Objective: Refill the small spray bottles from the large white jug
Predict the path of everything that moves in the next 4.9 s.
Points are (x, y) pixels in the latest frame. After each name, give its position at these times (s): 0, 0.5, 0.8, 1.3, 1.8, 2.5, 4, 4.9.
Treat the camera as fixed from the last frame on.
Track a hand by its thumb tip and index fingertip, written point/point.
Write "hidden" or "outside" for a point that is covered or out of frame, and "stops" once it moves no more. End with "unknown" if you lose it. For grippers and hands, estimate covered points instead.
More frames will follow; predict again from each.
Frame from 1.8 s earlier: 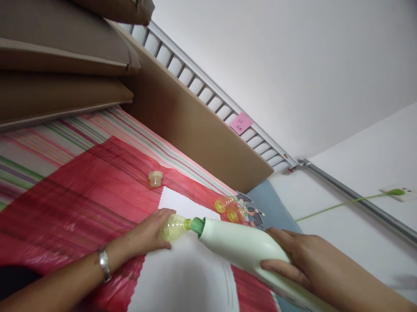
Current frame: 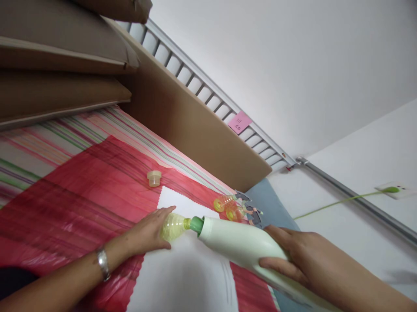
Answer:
large white jug with green spout: (255, 255) (255, 255) (255, 255) (241, 265) (221, 215) (209, 182) stops
yellow-green ribbed spray bottle: (173, 226) (173, 227) (173, 226) (164, 209) (151, 186) (176, 231) stops
gray trigger spray head with tube: hidden hidden hidden hidden (220, 236) hidden (263, 203) (200, 219)
left hand: (168, 246)/(175, 208) (167, 246)/(175, 208) (167, 245)/(175, 207) (166, 221)/(167, 192) (158, 191)/(152, 173) (173, 248)/(179, 215) stops
right hand: (261, 256)/(269, 250) (261, 257)/(271, 252) (259, 255)/(268, 249) (259, 250)/(256, 252) unknown

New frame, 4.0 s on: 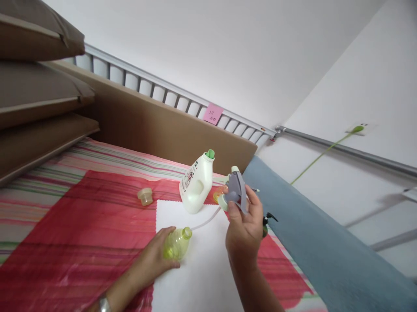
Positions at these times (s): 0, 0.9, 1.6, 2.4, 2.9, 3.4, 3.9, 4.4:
gray trigger spray head with tube: (235, 190) (196, 222) (195, 222) (193, 221) (195, 221) (194, 221) (196, 220) (190, 222)
right hand: (229, 202)/(241, 187) (193, 229)/(199, 214) (188, 230)/(193, 220) (185, 232)/(186, 220) (186, 231)/(185, 220) (184, 231)/(182, 220) (210, 236)/(208, 233) (191, 227)/(177, 224)

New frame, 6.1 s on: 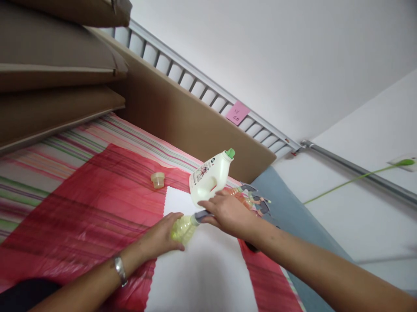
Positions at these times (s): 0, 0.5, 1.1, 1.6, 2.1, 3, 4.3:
right hand: (201, 217)/(198, 204) (212, 214)/(196, 214) (206, 202)/(206, 204) (200, 216)/(198, 206) (208, 214)/(195, 214) (210, 204)/(205, 202) (199, 225)/(200, 218)

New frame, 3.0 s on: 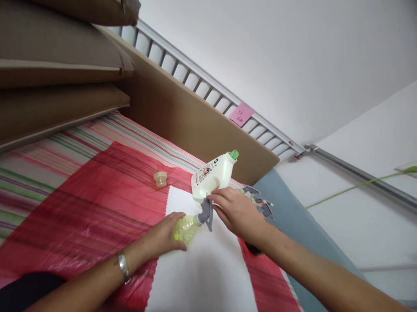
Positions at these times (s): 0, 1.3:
right hand: (214, 205)/(209, 203) (202, 226)/(203, 219)

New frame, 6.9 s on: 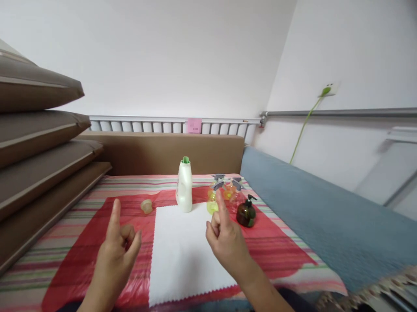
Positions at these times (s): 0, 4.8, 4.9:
yellow-green ribbed spray bottle: (212, 204) (210, 246) (205, 259)
gray trigger spray head with tube: (218, 185) (213, 208) (207, 219)
right hand: (211, 221)/(217, 192) (208, 256)/(211, 221) (202, 270)/(201, 233)

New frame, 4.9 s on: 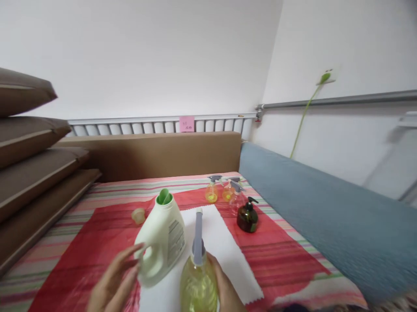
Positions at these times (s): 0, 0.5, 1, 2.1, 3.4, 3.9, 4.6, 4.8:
large white jug with green spout: (162, 238) (162, 238) (162, 238) (162, 238) (162, 238) (170, 237) (178, 248) (179, 247)
yellow-green ribbed spray bottle: (199, 286) outside outside outside (216, 303) (253, 259) (235, 206) (236, 203)
gray trigger spray head with tube: (198, 238) (158, 277) (166, 260) (174, 266) (101, 259) stops
left hand: (140, 271)/(137, 248) (172, 306)/(176, 292) (174, 287)/(174, 263) (174, 285)/(170, 262) (126, 246)/(124, 236) (153, 237)/(154, 225) (160, 238)/(165, 230) (162, 237)/(167, 229)
right hand: (194, 307)/(194, 252) outside/(161, 281) outside/(179, 270) outside/(177, 274) outside/(215, 269) (249, 275)/(249, 233) (240, 216)/(226, 190) (244, 210)/(225, 189)

